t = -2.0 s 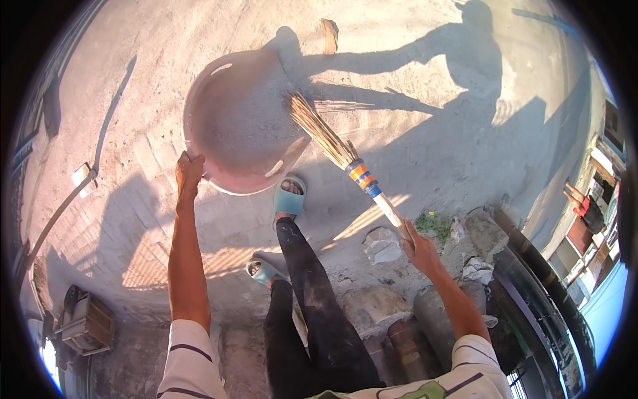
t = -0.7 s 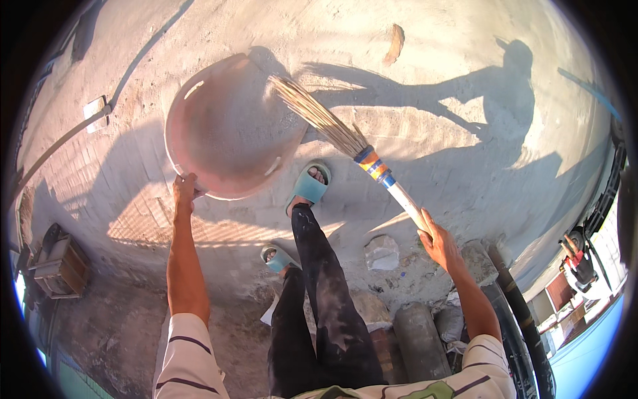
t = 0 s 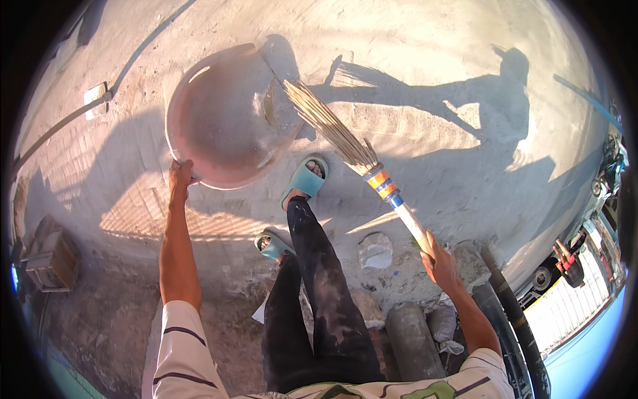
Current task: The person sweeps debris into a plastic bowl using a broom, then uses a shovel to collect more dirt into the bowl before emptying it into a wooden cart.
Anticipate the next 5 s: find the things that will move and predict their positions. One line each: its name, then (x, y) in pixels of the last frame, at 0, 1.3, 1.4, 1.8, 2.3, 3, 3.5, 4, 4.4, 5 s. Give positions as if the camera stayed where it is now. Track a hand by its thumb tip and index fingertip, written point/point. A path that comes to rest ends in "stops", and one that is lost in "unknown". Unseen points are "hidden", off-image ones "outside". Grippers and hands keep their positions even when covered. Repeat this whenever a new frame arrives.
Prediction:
pink plastic scoop bowl: (231, 118) (214, 152) (218, 150) (206, 186) (202, 191) (182, 162) (180, 173) (177, 186) (165, 189) (146, 179)
straw broom with orange and blue bands: (391, 195) (374, 152) (355, 156) (335, 161) (313, 226) (300, 119) (290, 72) (246, 80) (234, 134) (214, 117)
left hand: (192, 162)/(189, 159) (190, 194)/(187, 191) (194, 192)/(192, 188) (190, 220)/(189, 215) (193, 228)/(193, 222) (172, 204)/(172, 201) (174, 221)/(175, 218) (174, 235)/(176, 235) (162, 232)/(166, 232) (143, 220)/(147, 219)
right hand: (424, 254)/(431, 230) (408, 216)/(414, 188) (391, 220)/(398, 194) (367, 227)/(378, 201) (349, 278)/(351, 257) (344, 158)/(338, 134) (343, 115)/(336, 86) (307, 105)/(291, 77) (291, 142)/(272, 119) (260, 140)/(245, 115)

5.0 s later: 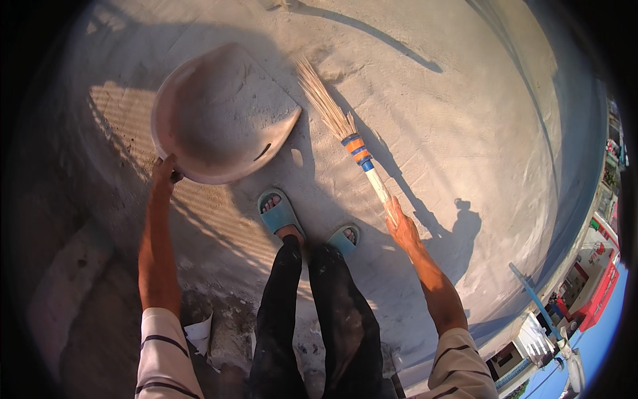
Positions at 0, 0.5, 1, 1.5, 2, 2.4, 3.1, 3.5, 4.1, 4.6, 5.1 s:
pink plastic scoop bowl: (223, 116) (212, 113) (203, 149) (206, 162) (184, 183) (183, 187) (186, 189) (183, 197) (181, 229) (172, 263) (172, 264)
straw broom with orange and blue bands: (365, 162) (333, 159) (343, 178) (320, 140) (360, 199) (284, 256) (347, 246) (274, 280) (293, 257) (195, 255) (121, 209)
left hand: (173, 152)/(174, 154) (169, 149)/(171, 149) (161, 193)/(161, 189) (174, 210)/(175, 206) (154, 227)/(154, 221) (154, 229)/(156, 223) (149, 230)/(148, 221) (148, 237)/(147, 229) (167, 278)/(167, 270) (190, 311)/(190, 304) (187, 298)/(189, 293)
right hand: (389, 221)/(397, 197) (369, 216)/(374, 190) (374, 241)/(380, 215) (348, 200)/(356, 175) (357, 260)/(371, 239) (312, 305)/(317, 284) (335, 292)/(351, 280) (295, 323)/(301, 306) (300, 315)/(313, 298) (227, 318)/(223, 290) (142, 229)/(130, 213)

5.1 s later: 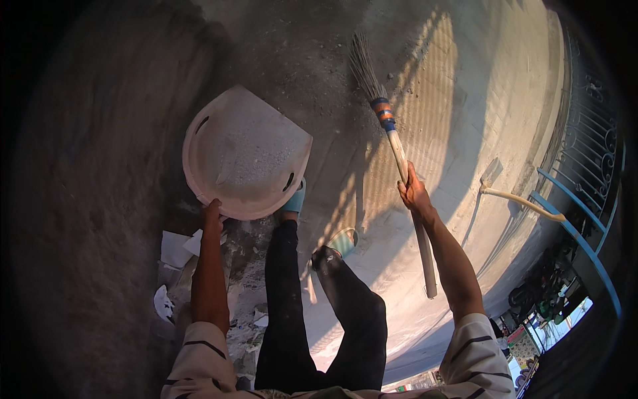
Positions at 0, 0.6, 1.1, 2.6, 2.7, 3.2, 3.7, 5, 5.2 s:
pink plastic scoop bowl: (246, 155) (271, 127) (261, 129) stops
straw broom with orange and blue bands: (388, 123) (427, 188) (349, 166) (365, 93) (341, 90) (373, 64) (431, 45) (461, 10) outside
left hand: (220, 201)/(215, 194) (243, 162)/(238, 157) (227, 166)/(226, 164) (314, 225)/(305, 220) (308, 241)/(299, 235) (366, 198)/(360, 195) (425, 148)/(418, 144) (475, 80)/(467, 78) (478, 76)/(470, 77)
right hand: (401, 182)/(408, 161) (424, 242)/(439, 226) (346, 237)/(361, 214) (334, 135)/(352, 131) (316, 142)/(336, 133) (369, 105)/(363, 109) (415, 73)/(417, 77) (456, 28)/(459, 32) (421, 14)/(422, 13)

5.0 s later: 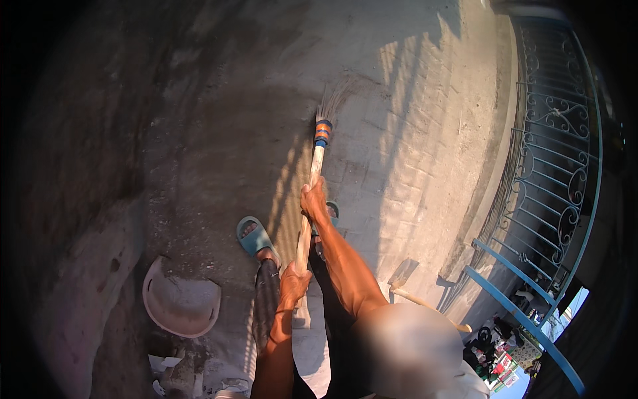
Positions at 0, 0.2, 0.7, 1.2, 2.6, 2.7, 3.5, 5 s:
straw broom with orange and blue bands: (320, 143) (233, 154) (287, 86) (323, 34) outside (321, 1) (276, 36) (288, 226)
left hand: (309, 276)/(302, 272) (298, 287)/(293, 286) (347, 210)/(340, 213) (380, 171)/(372, 175) (400, 46)/(391, 51) (407, 54)/(399, 59) (436, 70)/(429, 76) (456, 251)/(451, 254)
right hand: (306, 184)/(319, 178) (245, 212)/(256, 191) (294, 132)/(304, 119) (327, 79)/(335, 76) (341, 4)/outside (339, 13)/(343, 7) (334, 45)/(326, 37) (337, 249)/(331, 233)

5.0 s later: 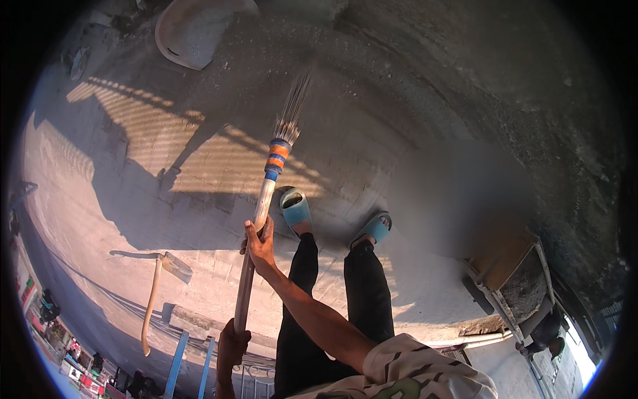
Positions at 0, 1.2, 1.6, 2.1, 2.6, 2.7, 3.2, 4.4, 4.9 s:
straw broom with orange and blue bands: (272, 173) (206, 146) (210, 169) (233, 123) (217, 160) (239, 137) (203, 153) (179, 173) (166, 160)
left hand: (249, 332)/(244, 327) (286, 253)/(284, 256) (264, 320)/(261, 318) (272, 266)/(269, 264) (289, 287)/(285, 288) (296, 279)/(290, 279) (283, 268)/(280, 272) (222, 330)/(221, 329) (182, 337)/(186, 332)
right hand: (249, 220)/(259, 213) (223, 180)/(228, 173) (212, 216)/(220, 206) (242, 160)/(249, 159) (230, 193)/(235, 188) (250, 174)/(256, 173) (220, 181)/(228, 174) (177, 217)/(185, 209) (170, 211)/(182, 201)

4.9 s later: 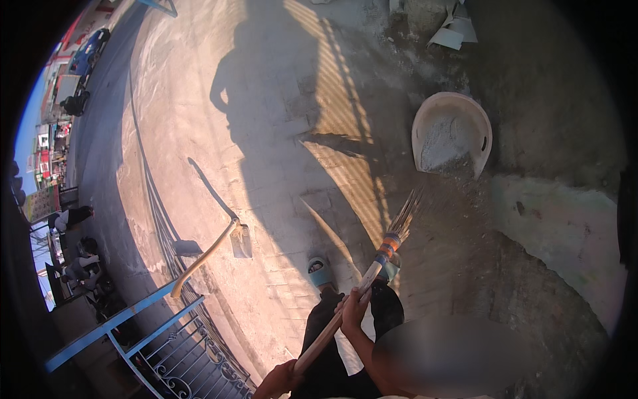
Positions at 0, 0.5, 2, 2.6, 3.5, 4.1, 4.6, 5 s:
straw broom with orange and blue bands: (383, 256) (221, 175) (243, 106) (233, 108) (227, 66) (238, 39) (267, 31) (307, 56)
left hand: (305, 375)/(299, 368) (256, 268)/(256, 268) (230, 187)/(230, 187) (194, 199)/(193, 199) (221, 123)/(220, 126) (223, 103)/(220, 104) (211, 119)/(211, 112) (258, 144)/(255, 141)
right hand: (352, 287)/(359, 282) (235, 220)/(243, 213) (233, 141)/(246, 138) (205, 145)/(220, 143) (223, 93)/(235, 90) (232, 65)/(244, 64) (245, 68)/(256, 69) (290, 90)/(303, 93)

